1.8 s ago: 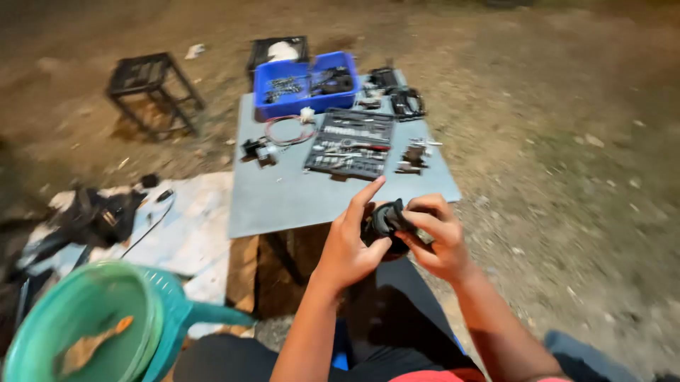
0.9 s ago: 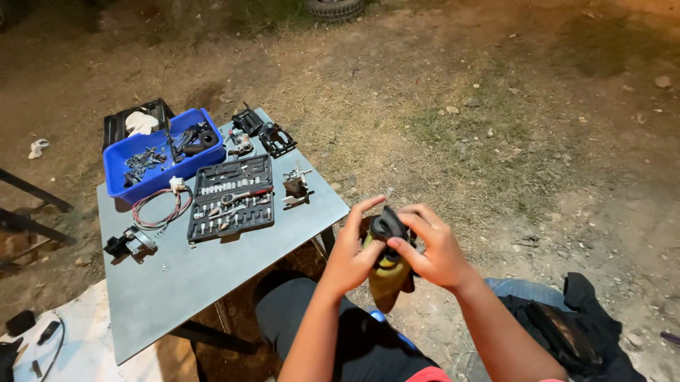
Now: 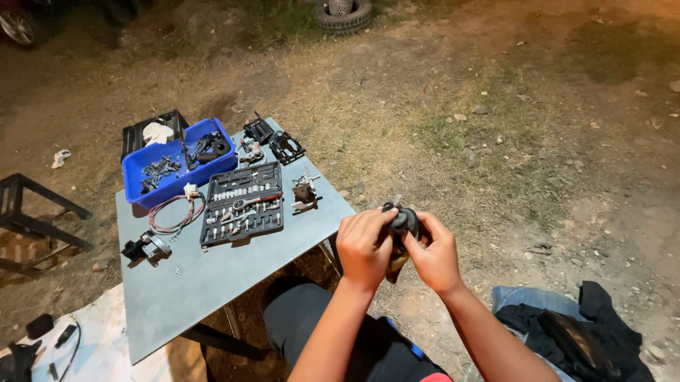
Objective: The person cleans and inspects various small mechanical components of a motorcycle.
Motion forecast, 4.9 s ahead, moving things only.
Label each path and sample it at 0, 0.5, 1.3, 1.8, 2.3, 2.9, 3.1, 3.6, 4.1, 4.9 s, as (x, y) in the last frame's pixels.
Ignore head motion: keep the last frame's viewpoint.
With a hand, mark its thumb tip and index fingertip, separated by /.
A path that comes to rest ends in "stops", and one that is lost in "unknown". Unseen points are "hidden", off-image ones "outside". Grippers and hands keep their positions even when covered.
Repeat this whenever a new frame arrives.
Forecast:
grey and yellow cleaning cloth: (403, 231) (401, 236) (386, 238) (350, 242) (269, 260) (225, 284) (222, 294) (210, 305) (218, 297) (237, 293)
small black plastic component: (391, 210) (397, 220) (390, 213) (349, 218) (271, 245) (176, 291) (175, 299) (188, 329) (211, 302) (220, 297)
left hand: (388, 228)/(391, 212) (386, 228)/(396, 208) (375, 218)/(358, 204) (331, 222)/(328, 200) (273, 261)/(243, 246) (179, 305)/(146, 312) (182, 313)/(139, 322) (206, 326)/(172, 327) (212, 310)/(180, 299) (230, 309)/(184, 295)
right hand: (401, 232)/(404, 219) (405, 229)/(411, 220) (396, 223)/(401, 212) (357, 221)/(359, 210) (286, 255)/(283, 240) (263, 262)/(257, 255) (261, 289)/(262, 276) (235, 315)/(214, 313) (233, 293)/(223, 281) (241, 293)/(239, 276)

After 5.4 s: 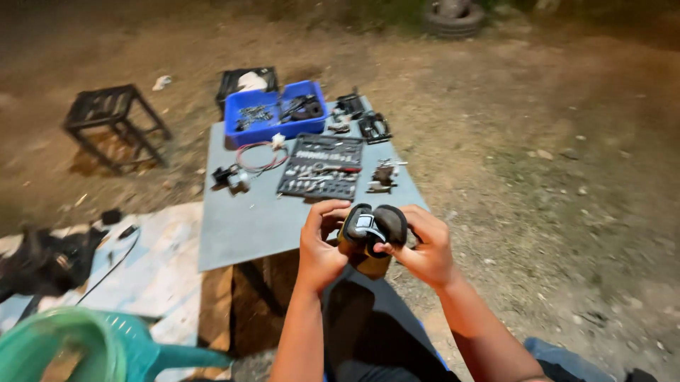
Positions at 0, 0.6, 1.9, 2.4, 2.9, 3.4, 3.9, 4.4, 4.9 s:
grey and yellow cleaning cloth: (380, 233) (409, 226) (425, 230) (429, 226) (443, 237) (433, 237) (383, 231) (320, 224) (335, 231)
small black plastic component: (368, 226) (400, 227) (426, 211) (430, 205) (451, 216) (436, 209) (382, 211) (344, 233) (342, 207)
left hand: (367, 236)/(346, 205) (399, 230)/(392, 189) (408, 222)/(393, 206) (416, 227)/(395, 202) (432, 223)/(421, 195) (420, 228)/(402, 198) (340, 212)/(367, 192) (280, 228)/(288, 188) (316, 233)/(303, 204)
right hand: (374, 249)/(386, 220) (410, 252)/(412, 215) (443, 216)/(451, 199) (442, 214)/(445, 191) (452, 222)/(458, 205) (438, 211)/(449, 200) (390, 224)/(403, 211) (348, 246)/(360, 230) (348, 211)/(363, 205)

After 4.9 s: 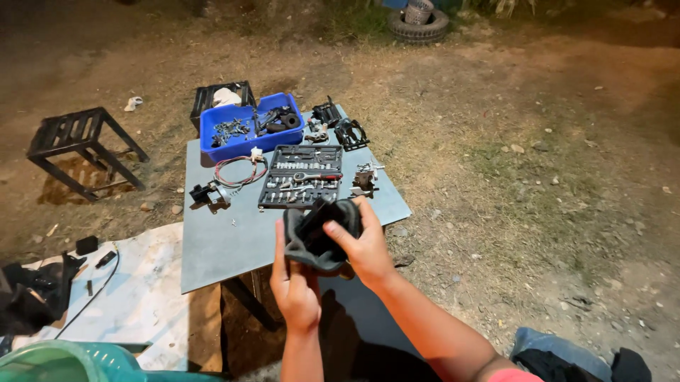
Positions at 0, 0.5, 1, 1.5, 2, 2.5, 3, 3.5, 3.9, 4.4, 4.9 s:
grey and yellow cleaning cloth: (314, 246) (274, 260) (204, 285) (211, 274) (202, 295) (229, 279) (254, 288) (253, 292) (255, 301) (248, 292) (263, 285)
small black plastic component: (320, 221) (277, 237) (236, 270) (236, 279) (250, 248) (244, 264) (250, 264) (250, 265) (248, 261) (253, 250) (250, 253)
left hand: (295, 251)/(280, 221) (262, 260)/(235, 241) (156, 307)/(159, 267) (172, 298)/(181, 259) (187, 329)/(134, 296) (220, 287)/(197, 257) (219, 277)/(221, 265) (214, 279)/(219, 278) (200, 276)/(226, 277) (199, 290)/(201, 267) (245, 274)/(224, 263)
right hand: (326, 224)/(341, 217) (287, 248)/(279, 215) (246, 272)/(238, 248) (246, 287)/(233, 258) (261, 248)/(262, 222) (251, 269)/(253, 243) (254, 267)/(258, 248) (254, 268)/(259, 250) (258, 260)/(263, 245) (266, 246)/(269, 236) (259, 259)/(270, 240)

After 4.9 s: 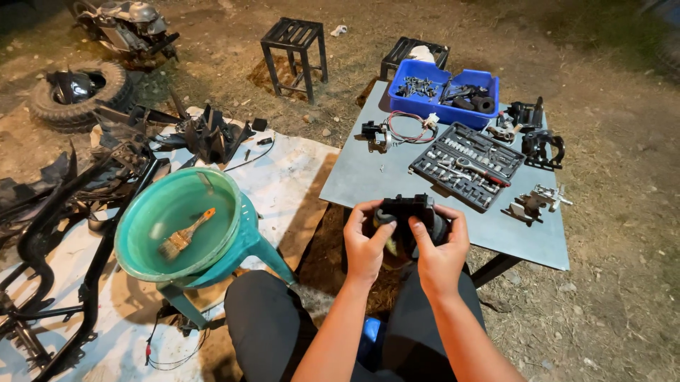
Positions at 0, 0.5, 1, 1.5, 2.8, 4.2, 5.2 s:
grey and yellow cleaning cloth: (402, 242) (406, 242) (399, 242) (396, 244) (396, 237) (406, 232) (384, 235)
small black plastic component: (408, 210) (416, 211) (420, 208) (413, 213) (400, 209) (393, 227) (407, 231)
left hand: (393, 223)/(383, 204) (400, 220)/(386, 201) (388, 212)/(385, 214) (390, 223)/(385, 207) (382, 214)/(383, 204) (385, 229)/(382, 213) (335, 219)/(362, 214)
right hand: (413, 220)/(431, 211) (424, 219)/(437, 211) (431, 213)/(439, 208) (419, 218)/(427, 213) (405, 224)/(419, 203) (420, 235)/(410, 203) (420, 231)/(423, 200)

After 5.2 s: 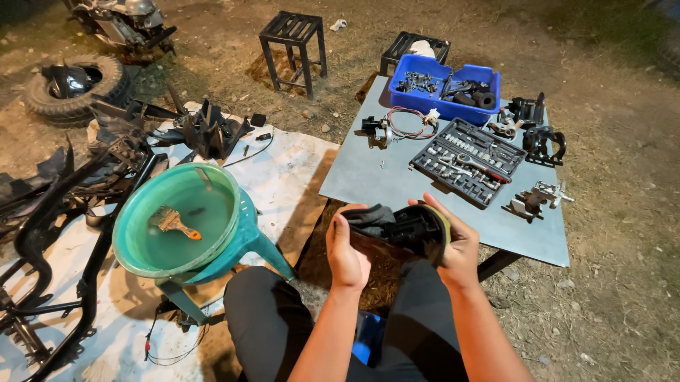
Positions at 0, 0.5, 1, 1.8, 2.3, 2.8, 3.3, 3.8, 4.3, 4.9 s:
grey and yellow cleaning cloth: (385, 231) (388, 229) (403, 224) (404, 225) (407, 237) (397, 232) (392, 240) (379, 239) (371, 235) (366, 236)
small black plastic component: (408, 227) (405, 219) (408, 215) (405, 228) (412, 237) (414, 223) (391, 218) (376, 214) (359, 209) (364, 210)
left hand: (335, 214)/(363, 209) (349, 222)/(370, 205) (399, 223)/(390, 213) (389, 222)/(398, 216) (396, 221)/(404, 215) (402, 226)/(398, 207) (361, 212)/(371, 207) (349, 214)/(353, 209) (334, 215)/(339, 213) (341, 216)/(340, 209)
right hand: (421, 227)/(425, 196) (423, 215)/(427, 197) (421, 211)/(418, 195) (419, 223)/(417, 204) (411, 227)/(415, 211) (401, 218)/(413, 195) (409, 216)/(396, 207) (414, 216)/(398, 207) (405, 227)/(398, 228) (388, 223)/(381, 213)

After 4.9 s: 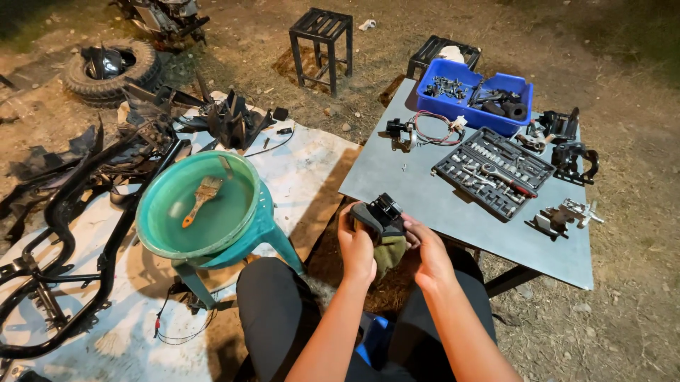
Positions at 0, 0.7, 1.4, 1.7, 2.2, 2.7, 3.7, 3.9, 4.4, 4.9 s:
grey and yellow cleaning cloth: (385, 236) (388, 227) (396, 228) (394, 232) (393, 232) (394, 235) (378, 225) (373, 230) (382, 237) (385, 225)
small black plastic component: (385, 209) (393, 211) (404, 212) (406, 217) (404, 224) (409, 222) (383, 213) stops
left hand: (362, 213)/(361, 206) (379, 217)/(379, 211) (397, 221)/(390, 209) (396, 224)/(392, 216) (393, 220)/(390, 218) (395, 222)/(390, 223) (369, 214)/(366, 222) (365, 214)/(363, 222) (358, 216)/(352, 210) (376, 217)/(373, 216)
right hand: (407, 224)/(401, 214) (414, 216)/(420, 200) (408, 217)/(414, 215) (406, 217)/(420, 231) (405, 225)/(416, 237) (409, 225)/(416, 233) (381, 239)/(385, 214) (388, 237)/(390, 222) (423, 236)/(415, 226) (388, 241)/(388, 216)

